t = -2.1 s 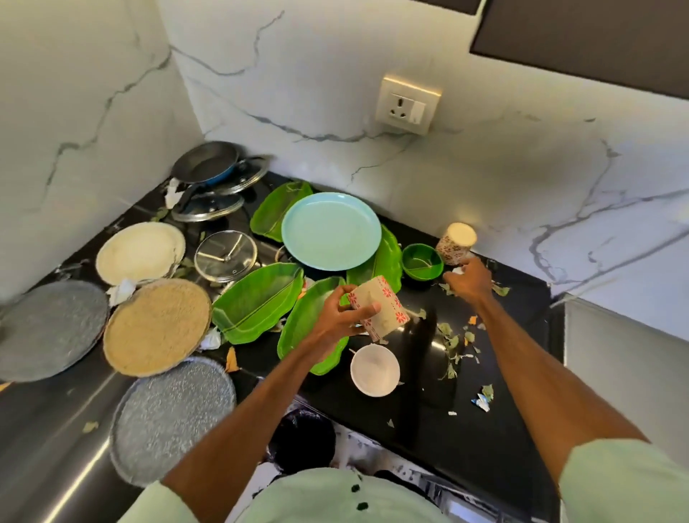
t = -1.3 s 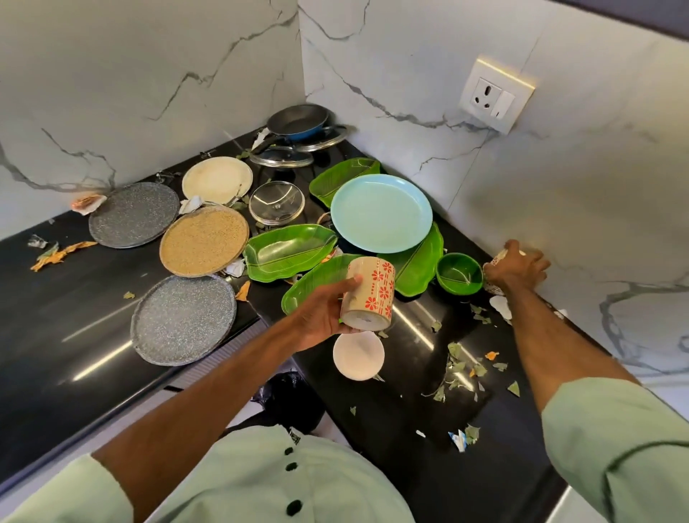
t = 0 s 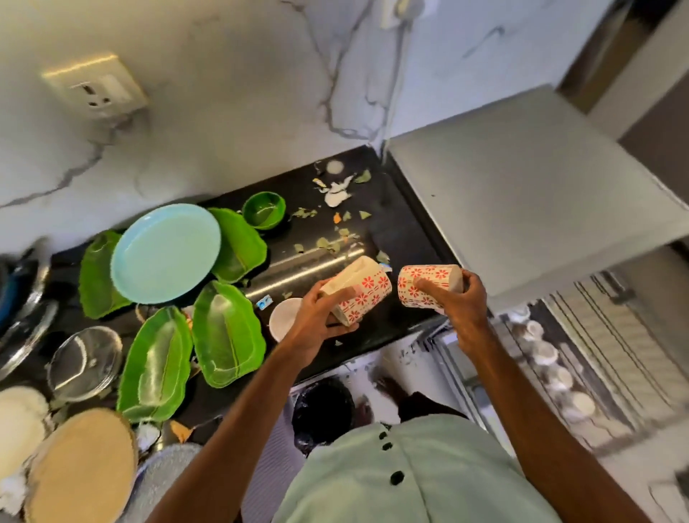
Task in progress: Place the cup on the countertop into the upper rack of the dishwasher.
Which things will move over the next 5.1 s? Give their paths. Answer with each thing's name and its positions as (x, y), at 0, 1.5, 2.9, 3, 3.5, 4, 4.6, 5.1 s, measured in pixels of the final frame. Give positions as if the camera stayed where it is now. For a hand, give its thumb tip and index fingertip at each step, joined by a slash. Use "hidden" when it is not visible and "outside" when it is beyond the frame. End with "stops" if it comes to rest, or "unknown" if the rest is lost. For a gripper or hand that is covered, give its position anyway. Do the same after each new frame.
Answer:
cream mug with red flowers: (356, 290) (591, 330) (558, 312) stops
cream mug with red flowers: (430, 286) (638, 366) (610, 346) (608, 346) (581, 334) (585, 338) (582, 343) (582, 343)
left hand: (355, 295)/(346, 285) (610, 345)/(587, 308) (561, 325)/(564, 293) (560, 325)/(563, 292) (552, 329)/(557, 291) (562, 331)/(563, 299) (563, 305)/(578, 286) (412, 315)/(412, 298)
right hand: (417, 279)/(450, 270) (627, 349)/(660, 374) (595, 338)/(629, 348) (592, 339)/(628, 347) (565, 337)/(597, 329) (567, 339)/(604, 339) (586, 302)/(596, 286) (444, 288)/(439, 283)

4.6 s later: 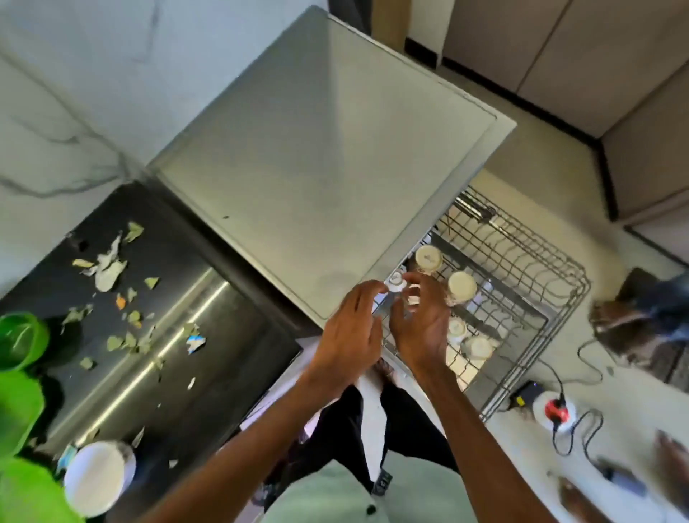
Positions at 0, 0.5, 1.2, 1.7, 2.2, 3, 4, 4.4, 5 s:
small white bowl: (99, 478) (99, 478) (89, 487) (26, 500) outside outside outside (35, 497) (257, 374)
small green bowl: (20, 341) (20, 341) (20, 341) (20, 341) (20, 341) (34, 367) (50, 436) (84, 451) (298, 341)
left hand: (377, 318)/(384, 289) (199, 433)/(188, 414) outside outside/(39, 517) outside outside outside outside/(46, 463) (236, 353)/(261, 346)
right hand: (402, 298)/(406, 276) (218, 384)/(208, 383) outside/(55, 460) outside (23, 387)/(26, 373) (39, 403)/(25, 385) outside/(39, 437) (33, 484)/(85, 433) (276, 348)/(282, 334)

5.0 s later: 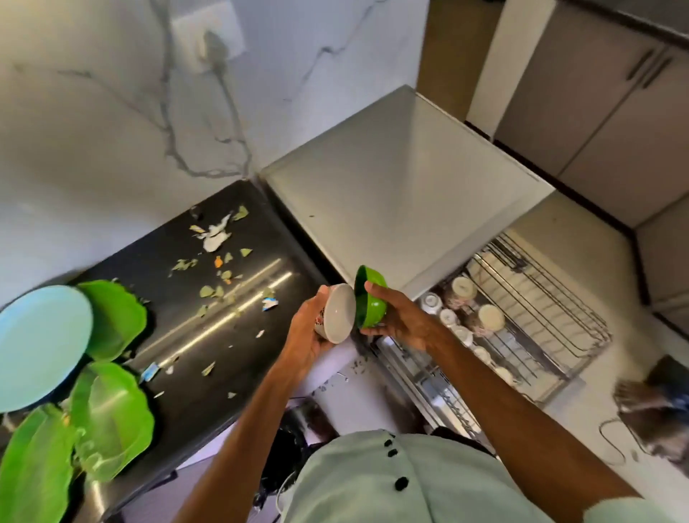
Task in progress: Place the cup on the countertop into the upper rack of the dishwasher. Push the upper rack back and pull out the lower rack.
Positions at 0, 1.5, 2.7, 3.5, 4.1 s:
small white bowl: (337, 313) (493, 250) (481, 260) stops
small green bowl: (370, 297) (527, 284) (495, 281) (503, 283) (503, 283)
left hand: (326, 293)/(339, 298) (506, 262)/(481, 240) (481, 271)/(469, 252) (515, 309)/(519, 295) (574, 377)/(573, 364)
right hand: (362, 288)/(355, 293) (522, 277)/(521, 283) (484, 295)/(510, 274) (528, 322)/(541, 314) (582, 388)/(579, 378)

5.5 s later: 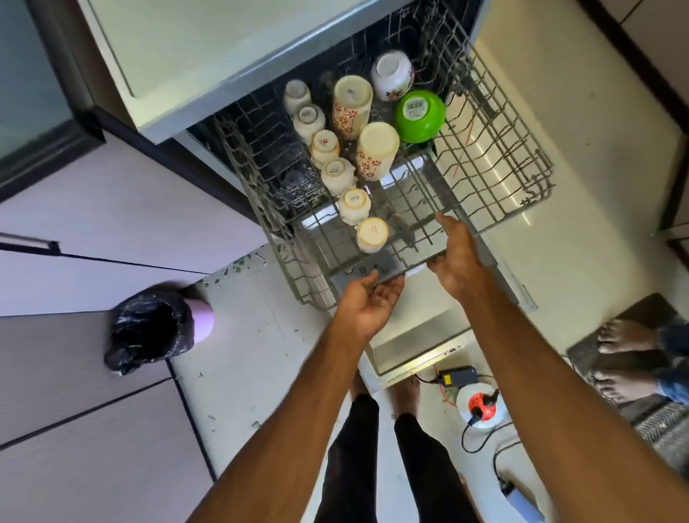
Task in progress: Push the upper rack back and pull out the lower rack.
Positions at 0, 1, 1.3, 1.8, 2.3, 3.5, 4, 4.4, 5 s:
upper dishwasher rack: (382, 162) (329, 92) (328, 104) stops
lower dishwasher rack: hidden (334, 147) (334, 147) (334, 147) (334, 147) (403, 238) (402, 241) (385, 228) (385, 228)
left hand: (382, 276)/(395, 276) (300, 136)/(297, 121) (308, 154)/(308, 137) (320, 209)/(311, 179) (315, 213)/(313, 186) (386, 367)/(392, 338) (389, 374)/(388, 348) (336, 373)/(338, 342) outside
right hand: (435, 215)/(436, 218) (330, 131)/(319, 123) (346, 154)/(342, 126) (349, 201)/(354, 168) (348, 199)/(348, 157) (425, 344)/(424, 329) (417, 351)/(417, 324) (374, 354)/(370, 330) outside/(13, 414)

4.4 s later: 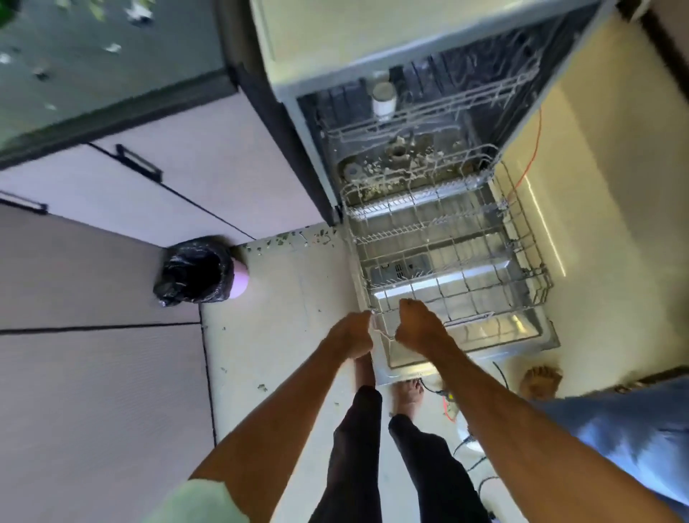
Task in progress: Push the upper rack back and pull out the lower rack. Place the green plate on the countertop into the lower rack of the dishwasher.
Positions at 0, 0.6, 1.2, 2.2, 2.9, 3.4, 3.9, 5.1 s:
left hand: (366, 338)/(371, 314) (125, 331)/(132, 302) outside outside outside outside outside outside
right hand: (404, 330)/(404, 310) (156, 257)/(160, 263) outside outside outside outside outside outside

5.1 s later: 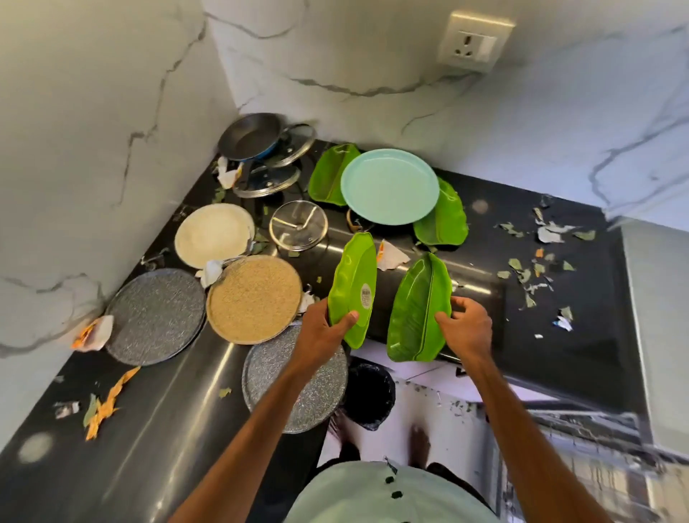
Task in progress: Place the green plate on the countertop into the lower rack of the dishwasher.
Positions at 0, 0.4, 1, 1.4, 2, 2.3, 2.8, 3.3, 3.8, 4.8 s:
green leaf-shaped plate: (353, 289) (472, 347) outside outside outside outside outside outside outside outside
green leaf-shaped plate: (419, 308) (517, 371) outside outside outside outside outside outside outside outside
left hand: (356, 314)/(357, 306) (465, 365)/(463, 365) outside outside outside outside outside outside outside outside
right hand: (435, 315)/(446, 302) (552, 376)/(555, 366) outside outside outside outside outside outside outside outside

